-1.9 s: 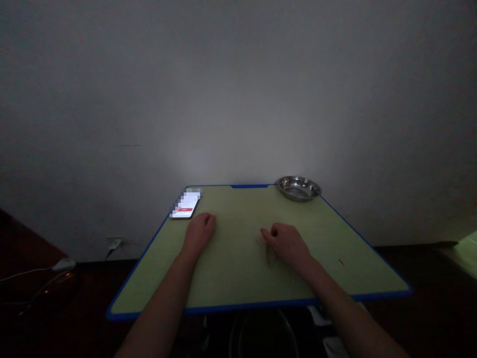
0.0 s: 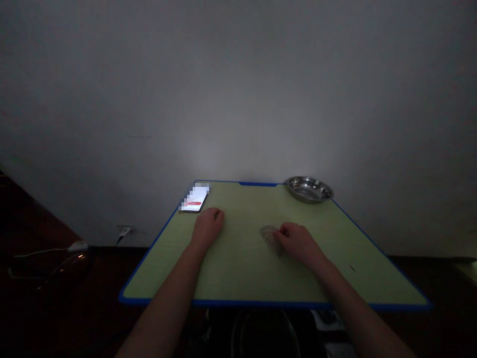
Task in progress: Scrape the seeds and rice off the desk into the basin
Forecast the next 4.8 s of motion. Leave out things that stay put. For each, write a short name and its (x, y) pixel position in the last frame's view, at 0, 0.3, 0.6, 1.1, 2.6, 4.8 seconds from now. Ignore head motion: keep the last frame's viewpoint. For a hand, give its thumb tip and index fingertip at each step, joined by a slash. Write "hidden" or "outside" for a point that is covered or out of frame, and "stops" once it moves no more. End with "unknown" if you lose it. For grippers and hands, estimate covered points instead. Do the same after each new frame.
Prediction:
clear plastic protractor: (271, 239) (278, 229) (310, 245) (285, 241) (282, 227) (336, 258)
steel basin with green seeds: (265, 336) (265, 336) (265, 336) (265, 336) (265, 336) outside
left hand: (221, 212)/(222, 216) (221, 212)/(222, 217) (222, 212)/(222, 217) (221, 211)/(222, 216) (222, 212)/(222, 215) outside
right hand: (275, 232)/(280, 240) (282, 223)/(285, 232) (316, 238)/(316, 242) (287, 237)/(287, 237) (286, 225)/(285, 227) (344, 249)/(338, 247)

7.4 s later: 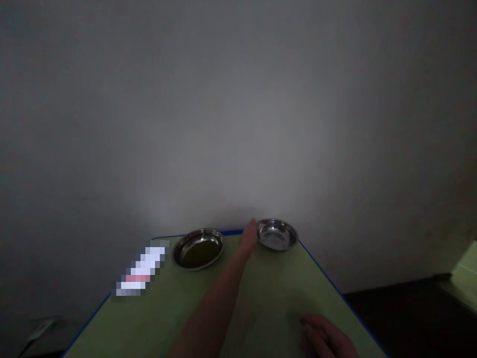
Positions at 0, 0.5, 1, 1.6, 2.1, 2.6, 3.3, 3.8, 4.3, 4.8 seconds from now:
clear plastic protractor: hidden (302, 230) (305, 236) (310, 246) (305, 298) (288, 300) (270, 295) (271, 300) (265, 293) (260, 291)
empty steel basin: (276, 235) (275, 235) (277, 234) (259, 299) outside outside outside outside outside outside
left hand: (255, 219)/(256, 220) (254, 220)/(257, 220) (261, 226)/(260, 225) (217, 288)/(227, 274) outside outside outside outside outside (159, 354)/outside

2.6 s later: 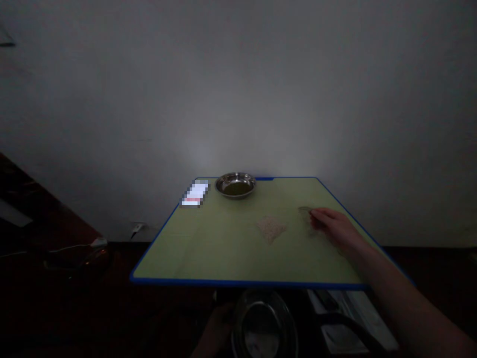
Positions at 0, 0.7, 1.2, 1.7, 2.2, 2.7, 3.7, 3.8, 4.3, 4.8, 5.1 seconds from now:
clear plastic protractor: (308, 218) (293, 214) (293, 218) (288, 214) (282, 214) (281, 221) (266, 233) (260, 230) (236, 239) (269, 220) (308, 237)
pile of white rice: (271, 229) (271, 229) (271, 229) (271, 229) (271, 229) (270, 230) (268, 241) (267, 239) (267, 236) stops
left hand: (244, 320)/(247, 313) (236, 303)/(242, 296) (244, 316)/(248, 312) (231, 315)/(238, 310) (216, 230)/(217, 236) (217, 231)/(218, 236) (216, 232)/(218, 236) (215, 231)/(216, 235) (205, 226)/(207, 230) stops
right hand: (310, 213)/(310, 215) (293, 208)/(292, 211) (293, 210)/(292, 212) (291, 209)/(287, 209) (284, 209)/(280, 211) (280, 215)/(278, 219) (268, 226)/(265, 230) (262, 223)/(260, 227) (240, 229)/(240, 231) (270, 214)/(271, 217) (303, 227)/(307, 233)

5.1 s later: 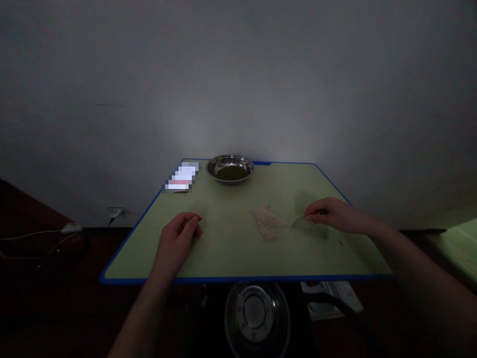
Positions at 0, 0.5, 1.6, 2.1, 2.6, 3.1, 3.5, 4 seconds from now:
clear plastic protractor: (309, 227) (277, 233) (260, 232) (263, 251) (265, 257) (266, 259) stops
pile of white rice: (268, 223) (268, 223) (263, 242) (265, 261) (267, 268) (267, 271) stops
right hand: (305, 217)/(307, 222) (277, 225)/(277, 229) (257, 224)/(256, 226) (257, 241)/(256, 244) (258, 247)/(257, 250) (259, 250)/(258, 253) (259, 253)/(258, 256) (260, 253)/(259, 257)

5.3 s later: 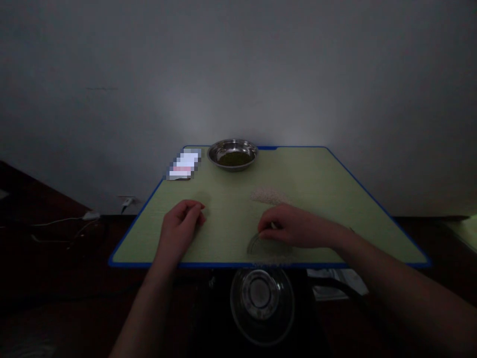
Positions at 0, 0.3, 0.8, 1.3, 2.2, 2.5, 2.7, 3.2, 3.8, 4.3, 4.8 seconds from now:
clear plastic protractor: (268, 246) (270, 234) (280, 221) (287, 219) (294, 225) (288, 235) (288, 240) (285, 245) (282, 248) (292, 233) (270, 244)
pile of white rice: (270, 263) (271, 196) stops
left hand: (201, 206)/(204, 211) (201, 204)/(204, 208) (246, 318)/(252, 290) (250, 301)/(249, 271) (210, 219)/(212, 225) stops
right hand: (262, 236)/(261, 240) (268, 224)/(268, 229) (278, 212)/(280, 219) (287, 210)/(286, 216) (288, 214)/(288, 220) (284, 224)/(284, 231) (284, 228)/(286, 235) (282, 234)/(285, 242) (282, 236)/(284, 243) (287, 224)/(288, 232) (264, 231)/(263, 235)

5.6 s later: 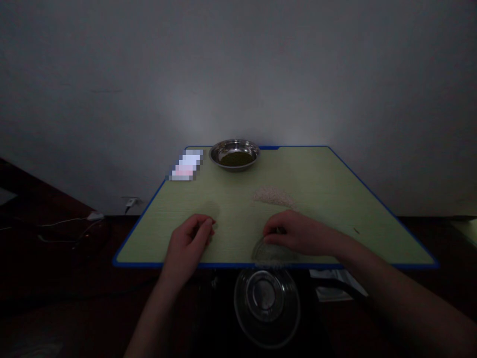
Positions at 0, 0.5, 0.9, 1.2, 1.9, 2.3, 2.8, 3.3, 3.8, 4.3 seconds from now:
clear plastic protractor: (274, 251) (273, 255) (283, 231) (307, 188) (290, 219) (290, 219) (267, 232) (272, 247) (273, 251) (273, 254)
right hand: (266, 240)/(264, 245) (268, 244)/(267, 249) (278, 220)/(279, 226) (304, 180)/(305, 186) (285, 209)/(285, 215) (284, 209)/(285, 215) (262, 221)/(261, 224) (262, 236)/(260, 241) (263, 240)/(262, 245) (263, 243)/(263, 247)

